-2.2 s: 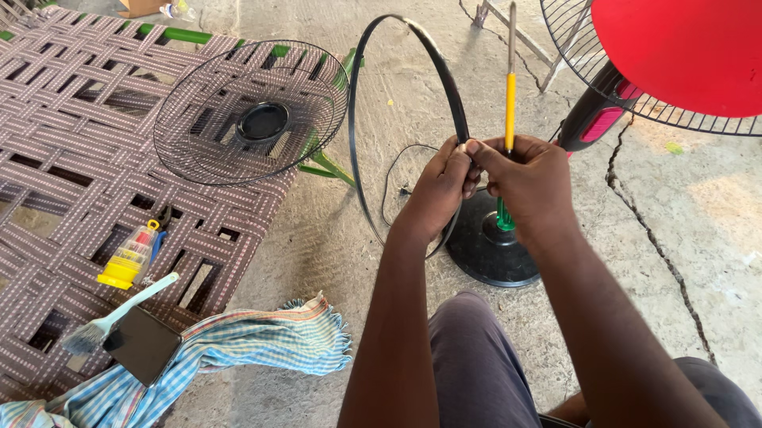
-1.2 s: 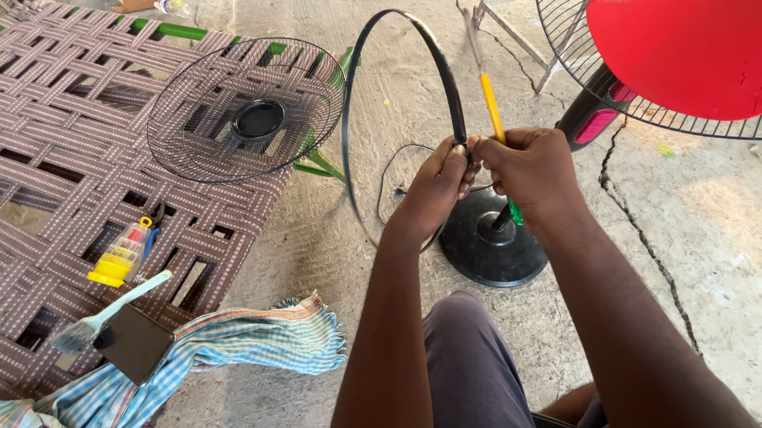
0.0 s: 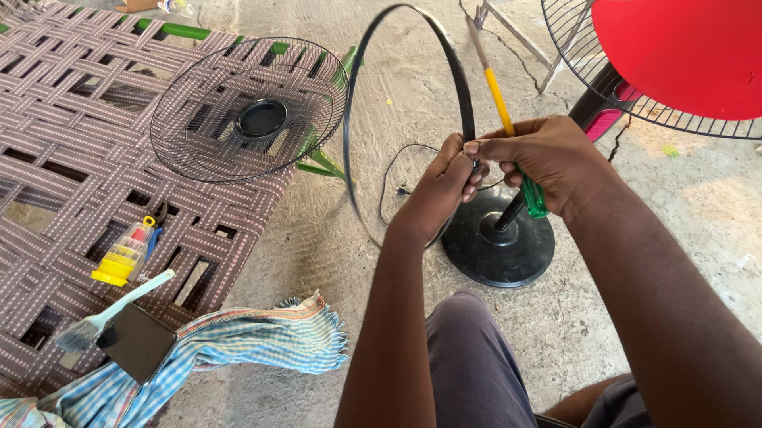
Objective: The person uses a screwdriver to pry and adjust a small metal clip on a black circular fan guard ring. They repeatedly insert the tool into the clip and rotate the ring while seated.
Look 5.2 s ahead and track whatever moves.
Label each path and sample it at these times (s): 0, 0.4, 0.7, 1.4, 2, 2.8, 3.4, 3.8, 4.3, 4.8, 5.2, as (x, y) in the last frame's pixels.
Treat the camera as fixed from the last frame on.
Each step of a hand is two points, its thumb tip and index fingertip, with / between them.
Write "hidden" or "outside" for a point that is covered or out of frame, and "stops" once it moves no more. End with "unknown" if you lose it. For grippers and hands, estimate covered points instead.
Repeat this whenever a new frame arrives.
black fan guard ring: (410, 127) (414, 116) (411, 122) (415, 112) (413, 120) (414, 122) (413, 120) (414, 125) (409, 126) (415, 128) (410, 126)
green and yellow screwdriver: (507, 124) (507, 128) (503, 124) (508, 133) (509, 135) (515, 128) (514, 134) (518, 132) (516, 137) (514, 136) (508, 131)

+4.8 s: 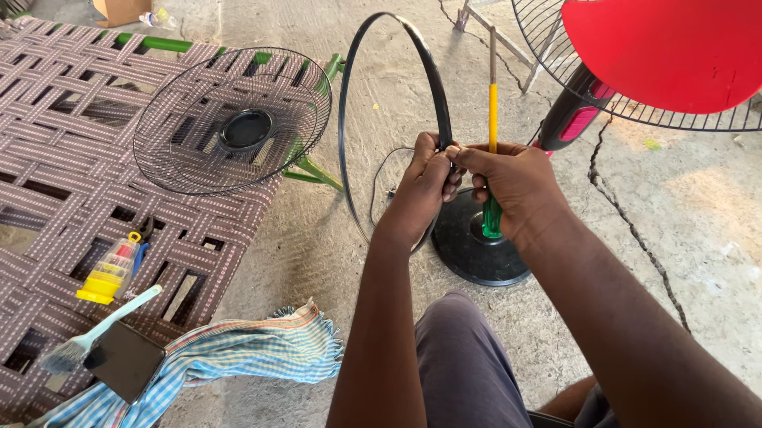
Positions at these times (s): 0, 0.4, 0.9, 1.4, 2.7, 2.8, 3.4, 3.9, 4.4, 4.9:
black fan guard ring: (396, 133) (391, 131) (389, 133) (391, 131) (390, 124) (391, 121) (398, 117) (439, 176) (414, 177) (410, 189)
green and yellow screwdriver: (493, 136) (486, 131) (490, 131) (497, 133) (498, 130) (499, 130) (491, 119) (493, 124) (488, 139) (498, 137)
left hand: (447, 156)/(451, 150) (445, 155)/(451, 151) (442, 154)/(448, 147) (444, 152)/(449, 146) (447, 149)/(456, 152) (445, 150)/(457, 152) (451, 149)/(460, 136) (471, 179)/(468, 114) (474, 182)/(464, 132) (477, 180)/(458, 124)
right hand: (455, 153)/(460, 154) (468, 144)/(461, 153) (462, 146)/(463, 156) (463, 142)/(464, 154) (462, 149)/(465, 153) (465, 145)/(468, 154) (460, 142)/(467, 151) (462, 151)/(470, 147) (459, 152)/(460, 154) (471, 158)/(465, 154)

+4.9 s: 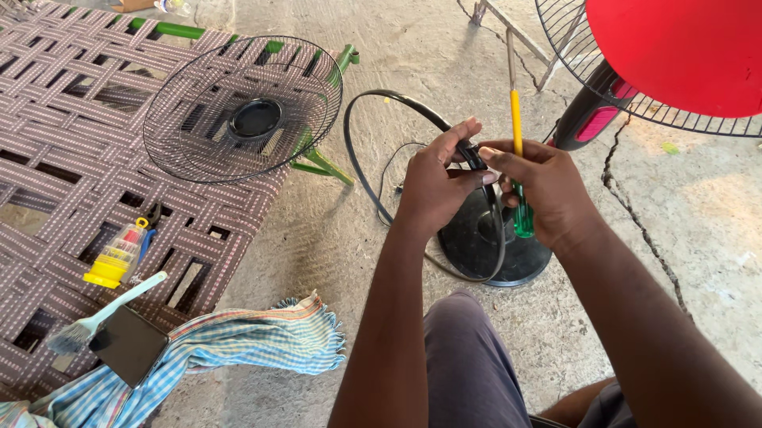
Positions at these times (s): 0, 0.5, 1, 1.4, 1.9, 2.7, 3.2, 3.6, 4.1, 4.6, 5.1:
black fan guard ring: (424, 185) (427, 186) (435, 199) (451, 217) (458, 218) (439, 201) (424, 146) (422, 137) (418, 141) (413, 153) (441, 191)
green and yellow screwdriver: (517, 136) (517, 141) (518, 144) (526, 142) (537, 141) (532, 146) (541, 143) (552, 142) (536, 147) (523, 152) (543, 209)
left hand: (492, 179)/(476, 120) (497, 178)/(478, 117) (458, 135)/(481, 136) (470, 150)/(489, 141) (509, 189)/(500, 145) (497, 173)/(492, 125) (504, 186)/(504, 117) (505, 191)/(514, 117) (499, 198)/(509, 127) (498, 202)/(509, 141) (478, 160)/(482, 131)
right hand: (488, 156)/(482, 152) (496, 159)/(485, 154) (490, 172)/(485, 157) (494, 178)/(491, 163) (506, 172)/(504, 167) (510, 163)/(500, 163) (518, 157)/(509, 156) (516, 161)/(516, 159) (513, 168)/(513, 165) (513, 173)/(520, 180) (542, 226)/(529, 215)

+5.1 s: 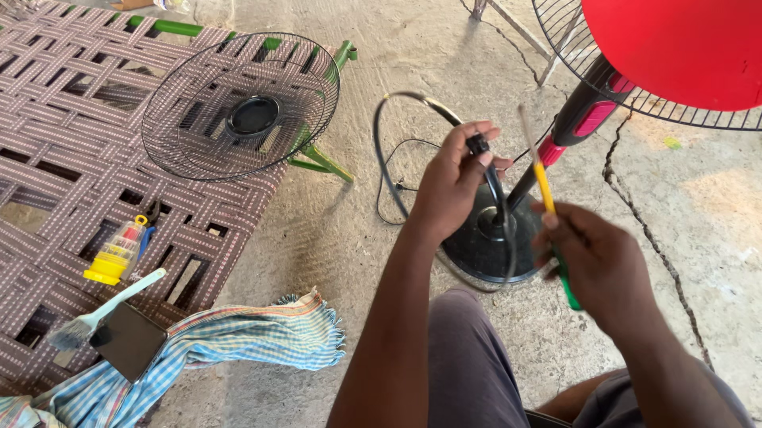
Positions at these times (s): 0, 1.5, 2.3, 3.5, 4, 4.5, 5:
black fan guard ring: (445, 190) (456, 218) (457, 198) (456, 218) (464, 197) (471, 191) (479, 209)
green and yellow screwdriver: (549, 208) (547, 242) (553, 247) (544, 234) (558, 258) (568, 251) (571, 237)
left hand: (483, 159)/(487, 130) (475, 155)/(484, 130) (482, 160)/(494, 130) (482, 140)/(506, 132) (492, 144)/(514, 134) (500, 149)/(515, 142) (510, 151)/(527, 147)
right hand: (547, 226)/(535, 214) (547, 236)/(528, 233) (545, 244)/(528, 249) (542, 248)/(543, 238) (540, 247)/(535, 248) (564, 245)/(548, 237) (568, 243)/(564, 231)

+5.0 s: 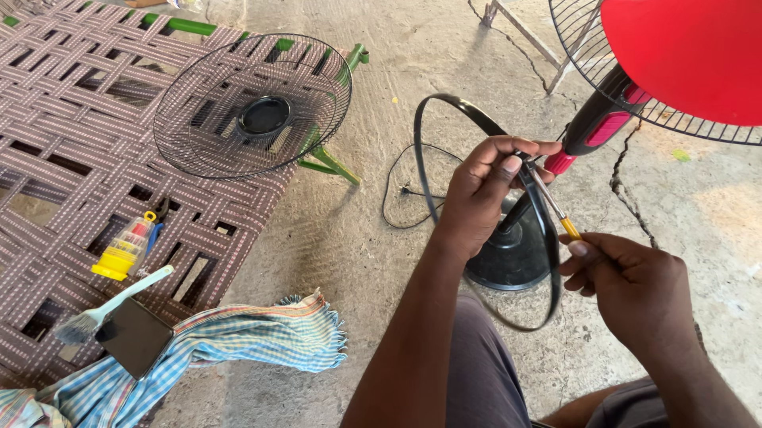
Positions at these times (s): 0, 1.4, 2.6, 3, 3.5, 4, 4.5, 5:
black fan guard ring: (487, 212) (507, 220) (500, 227) (525, 208) (467, 153) (436, 135) (396, 144) (429, 225)
green and yellow screwdriver: (579, 241) (588, 245) (582, 274) (576, 273) (571, 257) (611, 258) (622, 242) (626, 242)
left hand: (519, 155)/(536, 151) (528, 162)/(549, 150) (513, 156)/(527, 147) (517, 158)/(530, 140) (564, 205)/(567, 135) (563, 213)/(592, 154) (568, 217)/(602, 171) (568, 216)/(591, 185)
right hand: (576, 248)/(572, 236) (574, 250)/(583, 250) (541, 263)/(547, 264) (534, 266)/(542, 268) (538, 251)/(539, 242) (577, 238)/(571, 236) (585, 223)/(576, 218) (577, 226)/(579, 214)

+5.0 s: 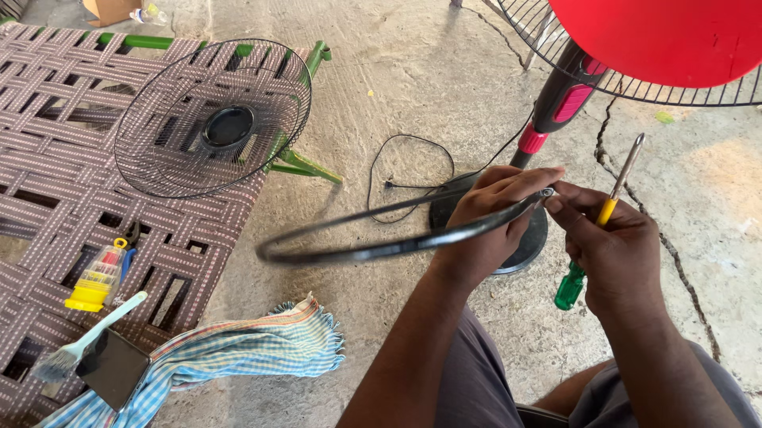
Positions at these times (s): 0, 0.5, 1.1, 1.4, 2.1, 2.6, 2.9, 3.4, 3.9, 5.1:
black fan guard ring: (405, 222) (422, 241) (422, 259) (421, 253) (428, 253) (407, 195) (426, 216) (479, 256) (448, 248) (438, 226)
green and yellow screwdriver: (602, 220) (608, 218) (610, 218) (615, 217) (615, 220) (611, 227) (602, 230) (630, 225) (607, 225) (612, 229)
left hand: (541, 199)/(560, 166) (541, 199)/(559, 155) (545, 204)/(563, 164) (548, 207)/(566, 168) (557, 213)/(565, 174) (551, 207)/(549, 186) (544, 201)/(544, 181) (522, 185)/(541, 181) (530, 194)/(560, 208) (538, 193)/(561, 161)
right hand: (553, 208)/(554, 195) (556, 205)/(559, 189) (563, 202)/(561, 192) (564, 202)/(565, 193) (566, 205)/(567, 196) (562, 211)/(565, 202) (551, 212)/(558, 201) (570, 223)/(580, 205) (561, 216)/(563, 207) (557, 220)/(561, 197)

